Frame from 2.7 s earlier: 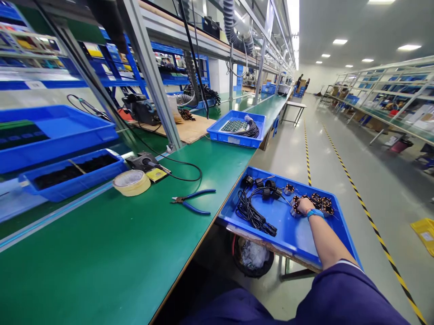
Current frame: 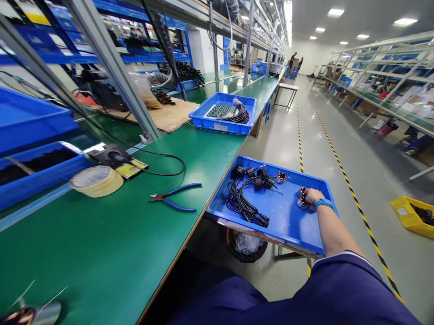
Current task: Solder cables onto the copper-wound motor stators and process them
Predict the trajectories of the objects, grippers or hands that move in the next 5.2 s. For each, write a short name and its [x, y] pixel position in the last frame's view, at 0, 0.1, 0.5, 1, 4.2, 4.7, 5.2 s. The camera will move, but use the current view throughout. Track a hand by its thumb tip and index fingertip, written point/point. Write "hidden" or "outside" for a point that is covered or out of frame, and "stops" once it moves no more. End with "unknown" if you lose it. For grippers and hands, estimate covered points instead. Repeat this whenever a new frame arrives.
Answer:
bunch of copper-wound stators: [31, 316] [31, 316] [31, 316] outside outside stops
bunch of copper-wound stators: [304, 199] [300, 199] [277, 198] [228, 198] [42, 303] stops
single copper-wound stator: [281, 178] [281, 178] hidden hidden [289, 185] [247, 198] [146, 230]

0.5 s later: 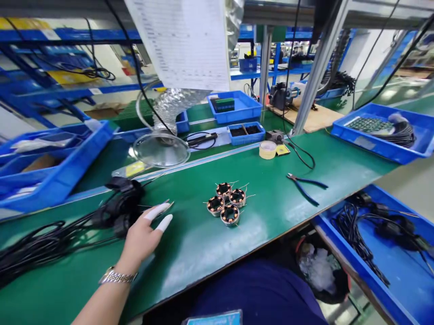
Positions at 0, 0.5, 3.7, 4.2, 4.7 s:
bunch of copper-wound stators: [227, 203] [231, 202] [210, 190] stops
bunch of copper-wound stators: [433, 279] [365, 222] [241, 196] stops
single copper-wound stator: hidden hidden outside [375, 238] [291, 197]
left hand: [171, 215]/[170, 206] [230, 213]/[238, 204] unknown

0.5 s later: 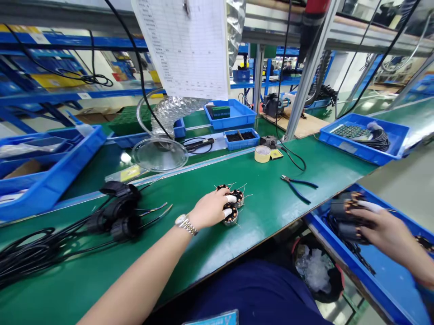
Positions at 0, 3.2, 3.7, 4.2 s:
bunch of copper-wound stators: [230, 203] [207, 193] stops
bunch of copper-wound stators: [351, 215] [239, 197] stops
single copper-wound stator: hidden outside [360, 230] [286, 195]
right hand: [362, 224]/[348, 215] [429, 264]/outside unknown

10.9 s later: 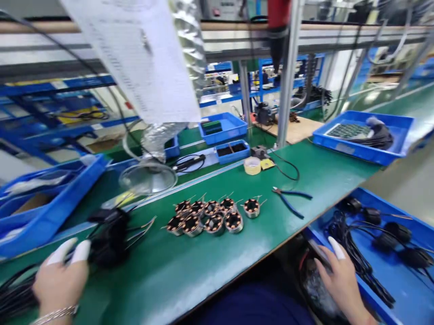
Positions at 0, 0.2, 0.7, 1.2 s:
bunch of copper-wound stators: [187, 218] [187, 218] [189, 217] [183, 202]
bunch of copper-wound stators: [222, 216] [222, 216] [221, 216] [209, 196]
single copper-wound stator: [252, 208] [252, 208] [240, 205] [221, 185]
right hand: [316, 261]/[318, 248] [293, 262]/[292, 245] [228, 232]/[239, 199] [213, 209]/[226, 187]

